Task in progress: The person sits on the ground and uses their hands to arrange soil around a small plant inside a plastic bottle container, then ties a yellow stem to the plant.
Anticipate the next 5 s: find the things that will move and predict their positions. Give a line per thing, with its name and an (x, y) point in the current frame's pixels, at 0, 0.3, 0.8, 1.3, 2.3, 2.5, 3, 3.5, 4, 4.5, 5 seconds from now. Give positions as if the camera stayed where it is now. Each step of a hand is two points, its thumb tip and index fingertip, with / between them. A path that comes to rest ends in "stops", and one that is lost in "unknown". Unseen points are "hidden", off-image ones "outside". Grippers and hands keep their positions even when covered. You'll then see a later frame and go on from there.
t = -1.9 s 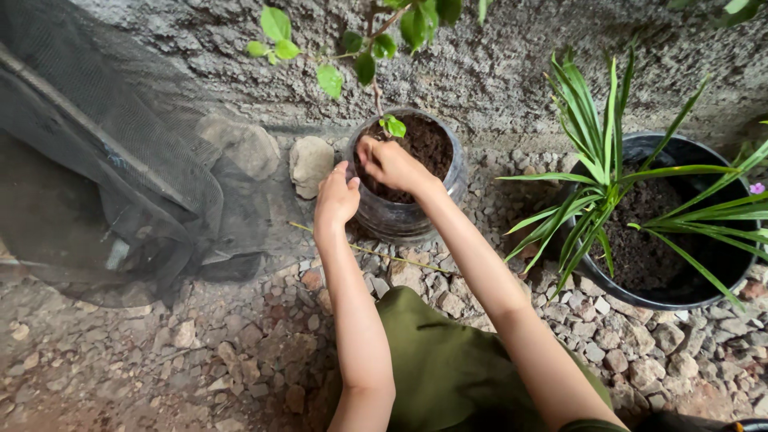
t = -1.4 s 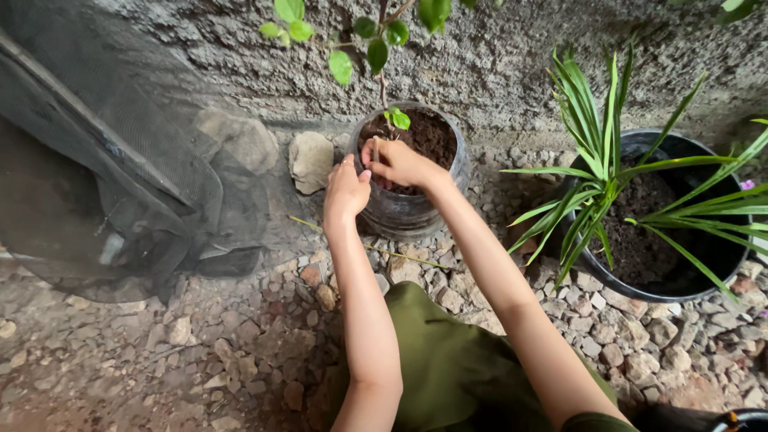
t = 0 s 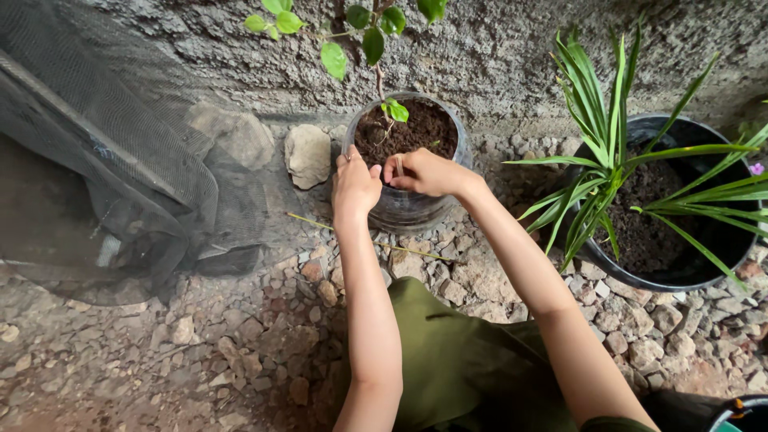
small brown digging stick: (395, 178) (406, 178) (425, 178) (418, 167) (403, 142) (399, 140) (400, 140) (400, 140) (401, 139) (398, 129) (421, 112)
left hand: (376, 168)/(349, 146) (377, 167)/(350, 144) (379, 166)/(350, 146) (380, 164)/(351, 144) (381, 159)/(351, 130) (382, 171)/(357, 135) (385, 174)/(363, 136) stops
right hand: (394, 186)/(388, 178) (397, 166)/(392, 159) (411, 173)/(405, 168) (420, 119)/(424, 109) (413, 116)/(421, 117) (407, 120)/(407, 121) (414, 116)/(419, 118) (408, 121)/(416, 124) (407, 125)/(404, 129) (404, 132)/(408, 128) (411, 116)/(415, 115)

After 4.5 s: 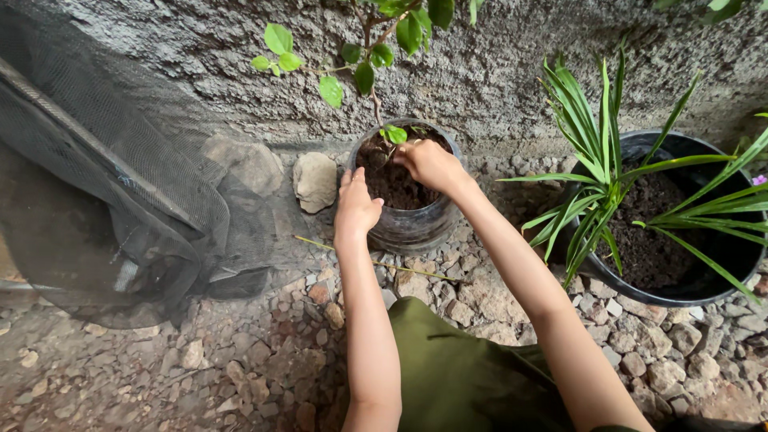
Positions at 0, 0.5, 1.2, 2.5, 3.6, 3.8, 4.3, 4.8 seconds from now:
small brown digging stick: (390, 157) (409, 140) hidden hidden hidden (426, 158) (419, 155) (413, 153)
right hand: (395, 160)/(399, 156) (400, 144)/(404, 143) (404, 140)/(404, 137) (406, 136)/(405, 140) (422, 160)/(431, 163) (420, 139)/(425, 147) (424, 141)/(425, 139) (423, 130)/(429, 136)

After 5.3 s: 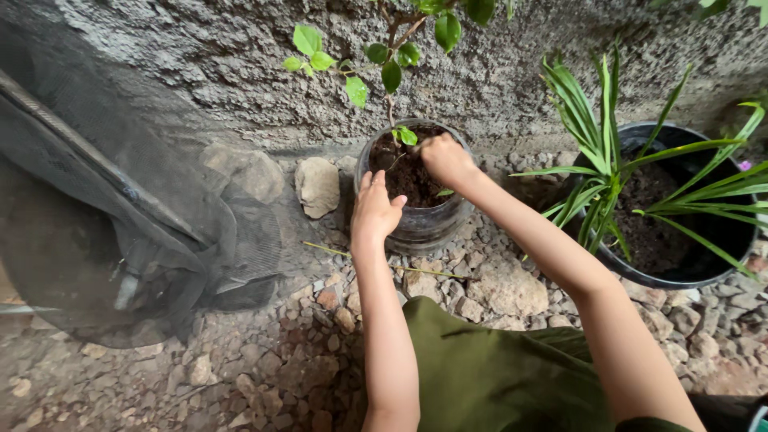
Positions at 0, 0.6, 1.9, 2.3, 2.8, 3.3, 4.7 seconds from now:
small brown digging stick: (415, 150) hidden hidden hidden hidden hidden (439, 171)
right hand: (433, 152)/(433, 150) (437, 127)/(439, 133) (423, 148)/(425, 150) (420, 151)/(425, 149) (422, 134)/(425, 135) (417, 147)/(421, 147) (435, 173)/(426, 170)

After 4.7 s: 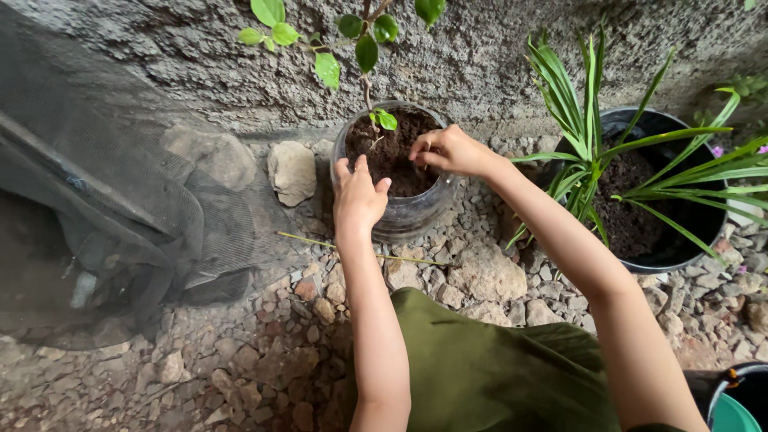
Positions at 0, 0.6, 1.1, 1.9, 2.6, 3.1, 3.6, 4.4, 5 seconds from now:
small brown digging stick: (425, 154) (417, 158) (410, 161) (400, 164) (405, 190) (403, 168) (414, 174) (416, 157) (408, 160)
right hand: (421, 155)/(412, 152) (418, 168)/(424, 163) (420, 167)/(424, 164) (412, 185)/(410, 181) (396, 183)/(401, 174) (400, 178)/(401, 174) (405, 155)/(415, 152) (417, 143)/(416, 140) (416, 181)/(422, 176)

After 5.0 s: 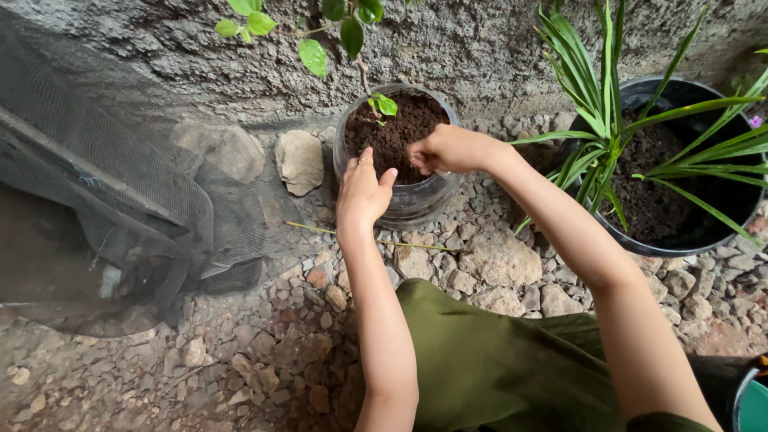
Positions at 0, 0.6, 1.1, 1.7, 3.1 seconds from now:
small brown digging stick: (410, 148) (402, 151) (401, 181) hidden hidden
left hand: (393, 171)/(366, 145) (392, 170)/(365, 145) (376, 174)/(361, 144) stops
right hand: (421, 170)/(426, 164) (410, 138)/(414, 133) (393, 176)/(396, 164) (417, 113)/(415, 112) (426, 122)/(420, 118)

